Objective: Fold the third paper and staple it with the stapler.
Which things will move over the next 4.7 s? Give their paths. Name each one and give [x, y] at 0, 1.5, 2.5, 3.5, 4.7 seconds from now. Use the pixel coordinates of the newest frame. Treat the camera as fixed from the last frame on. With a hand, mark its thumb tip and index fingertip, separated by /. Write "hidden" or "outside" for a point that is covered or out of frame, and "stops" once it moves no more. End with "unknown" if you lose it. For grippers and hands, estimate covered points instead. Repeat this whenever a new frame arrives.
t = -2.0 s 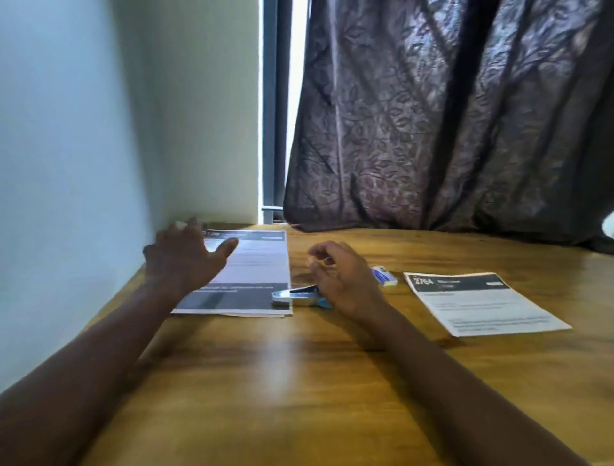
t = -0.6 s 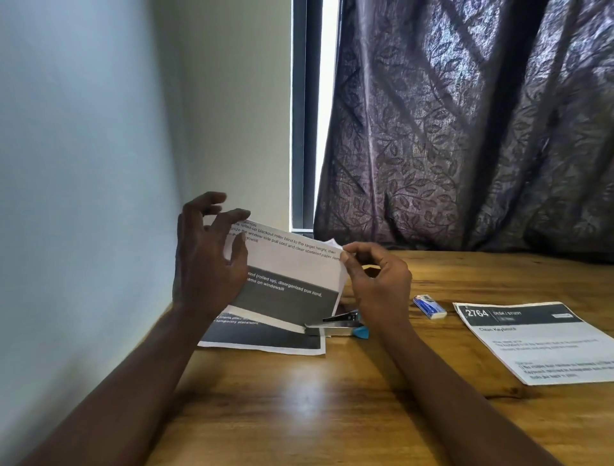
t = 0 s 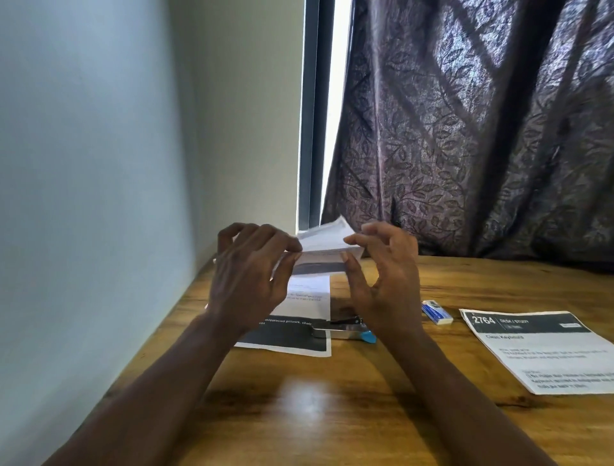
printed paper numbered 3108: [321, 250] [316, 269] [405, 331] [432, 375] [448, 380]
left hand: [292, 256]/[293, 250] [289, 264]/[282, 261] [365, 320]/[370, 291] [434, 406]/[417, 342] [381, 322]/[387, 304]
right hand: [348, 253]/[350, 240] [351, 261]/[347, 255] [434, 317]/[426, 299] [448, 375]/[464, 330] [393, 312]/[386, 300]

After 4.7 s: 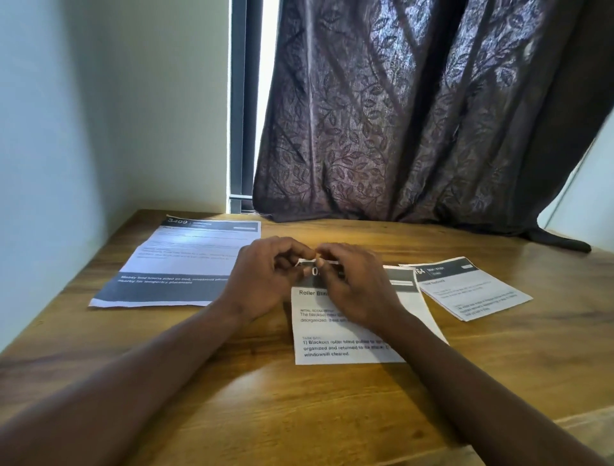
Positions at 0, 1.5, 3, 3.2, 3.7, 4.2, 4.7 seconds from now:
printed paper numbered 3108: [360, 315] [366, 307] [364, 305] [359, 304] [355, 321] [345, 327] [339, 335]
small metal stapler with blue tips: hidden [285, 249] [298, 260] [295, 257] [291, 265] [291, 243] [301, 252]
left hand: [306, 271]/[311, 255] [266, 240]/[275, 249] [287, 265]/[290, 252] [286, 265]/[292, 252] [283, 269]/[295, 259] [286, 246]/[292, 249] [290, 261]/[307, 254]
right hand: [317, 262]/[311, 253] [326, 254]/[322, 257] [324, 251]/[320, 247] [313, 268]/[314, 235] [308, 279]/[301, 252] [315, 260]/[314, 238] [296, 268]/[305, 239]

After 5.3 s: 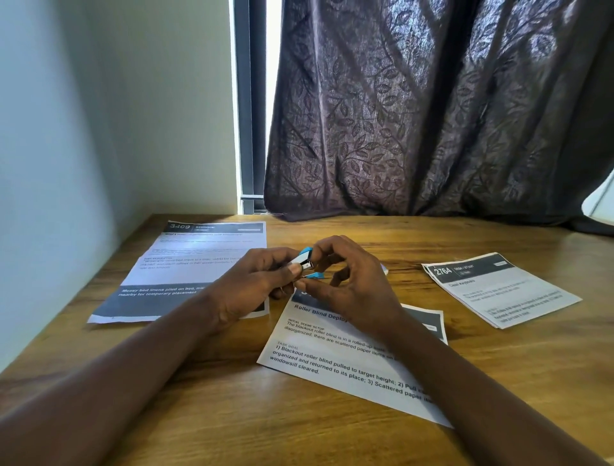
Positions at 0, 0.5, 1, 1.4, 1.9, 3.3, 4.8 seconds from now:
small metal stapler with blue tips: [302, 264] [302, 264] [302, 265] [303, 267] [286, 270] [270, 279] [273, 291]
left hand: [296, 265]/[312, 271] [295, 266]/[309, 273] [295, 266]/[308, 273] [297, 268]/[310, 280] [290, 265]/[298, 263] [285, 293]/[287, 282] [277, 291]/[285, 298]
right hand: [299, 282]/[313, 262] [302, 282]/[313, 265] [302, 283]/[314, 265] [302, 286]/[315, 268] [297, 291]/[310, 275] [310, 279]/[325, 283] [305, 276]/[309, 276]

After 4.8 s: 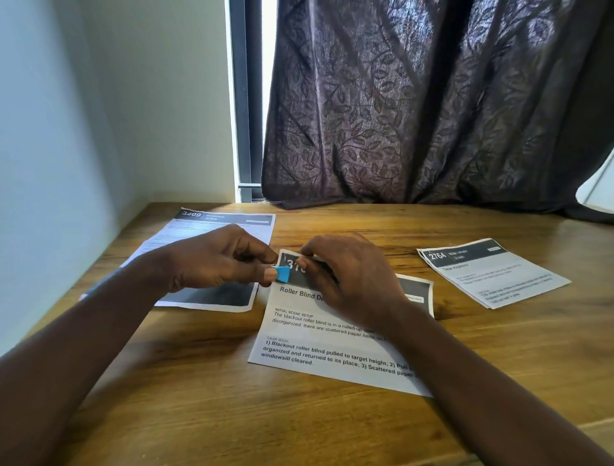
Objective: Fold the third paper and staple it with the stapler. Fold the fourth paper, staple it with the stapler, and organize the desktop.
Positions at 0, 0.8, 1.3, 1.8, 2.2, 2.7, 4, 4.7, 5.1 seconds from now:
printed paper numbered 3108: [345, 319] [346, 318] [358, 262] [483, 235] [474, 269] [474, 274] [475, 268] stops
printed paper numbered 3409: [197, 248] [197, 248] [197, 248] [197, 248] [197, 248] [197, 248] [197, 248] [224, 260] [226, 260]
small metal stapler with blue tips: [272, 273] [257, 276] [257, 276] [257, 276] [257, 276] [257, 276] hidden [252, 266] [273, 256]
left hand: [276, 273]/[284, 280] [279, 235]/[280, 246] [295, 232]/[305, 226] [439, 232]/[436, 229] [458, 252]/[448, 246] [517, 314]/[481, 270] [329, 227]/[311, 207] [185, 235]/[157, 220] [181, 231]/[170, 213]
right hand: [303, 258]/[307, 259] [312, 249]/[316, 253] [436, 212]/[438, 201] [562, 289]/[564, 287] [558, 277]/[559, 263] [538, 270]/[548, 267] [432, 258]/[422, 243] [238, 271]/[243, 260] [260, 261]/[265, 253]

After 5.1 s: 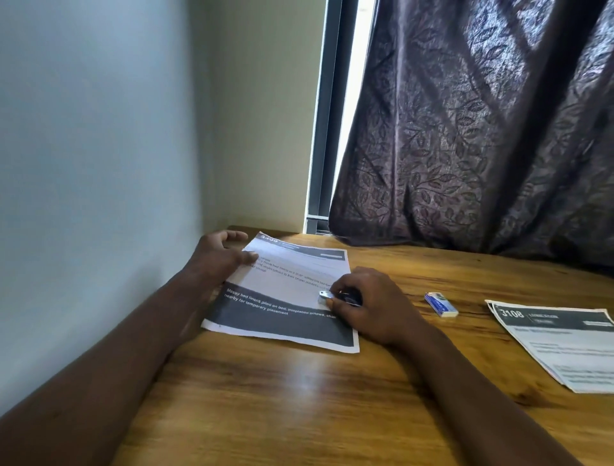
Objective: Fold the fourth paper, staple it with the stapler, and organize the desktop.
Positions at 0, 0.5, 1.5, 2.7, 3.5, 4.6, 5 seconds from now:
printed paper numbered 3409: [286, 286] [281, 223] [340, 245] [356, 325] [333, 332] [326, 326] [324, 329]
small metal stapler with blue tips: [341, 297] [353, 293] stops
left hand: [257, 258]/[249, 240] [255, 176]/[261, 158] [296, 253]/[288, 220] [320, 275]/[327, 260] [290, 289]/[296, 285] [322, 347]/[303, 286] [333, 351]/[314, 289]
right hand: [325, 298]/[330, 290] [345, 257]/[364, 223] [389, 248]/[396, 233] [341, 264]/[338, 259] [327, 294]/[326, 283] [346, 319]/[350, 290] [343, 301]/[343, 293]

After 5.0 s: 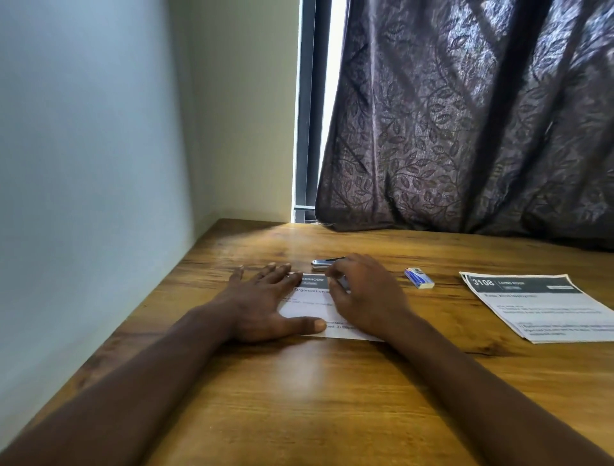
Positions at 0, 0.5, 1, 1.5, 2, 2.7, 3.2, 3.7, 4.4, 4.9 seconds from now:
printed paper numbered 3409: [312, 306] [322, 307] [326, 304] [327, 309] [327, 309] [327, 309] [343, 301] [349, 304] [371, 313] [377, 310]
small metal stapler with blue tips: [328, 262] [328, 262] [332, 235] [327, 249] [324, 260] [307, 255] [283, 247] [279, 246] [299, 253] [297, 254]
left hand: [318, 320]/[301, 270] [320, 260]/[309, 241] [326, 240]/[323, 240] [320, 246]/[319, 264] [325, 254]/[320, 275] [321, 257]/[320, 260] [292, 250]/[292, 254] [305, 262]/[295, 250] [314, 279]/[317, 263] [305, 265]/[301, 263]
right hand: [327, 277]/[327, 271] [325, 287]/[338, 270] [330, 284]/[341, 265] [333, 263]/[336, 251] [320, 277]/[330, 261] [322, 280]/[331, 262] [321, 280]/[335, 262] [325, 279]/[345, 265] [327, 270]/[329, 260] [339, 265]/[338, 256]

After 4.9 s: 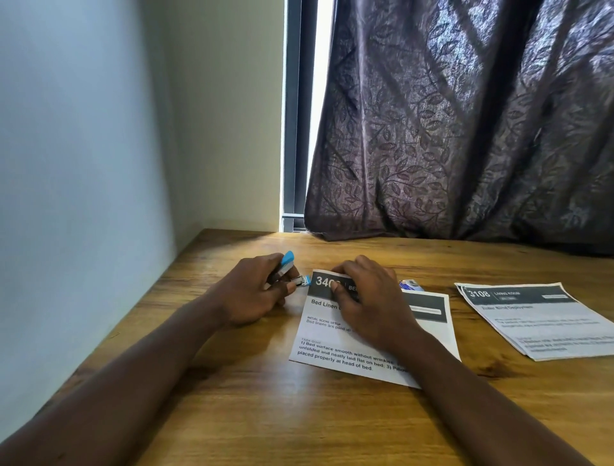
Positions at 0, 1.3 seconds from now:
small metal stapler with blue tips: [286, 273] [296, 288]
left hand: [295, 282]/[290, 279] [305, 294]/[318, 267]

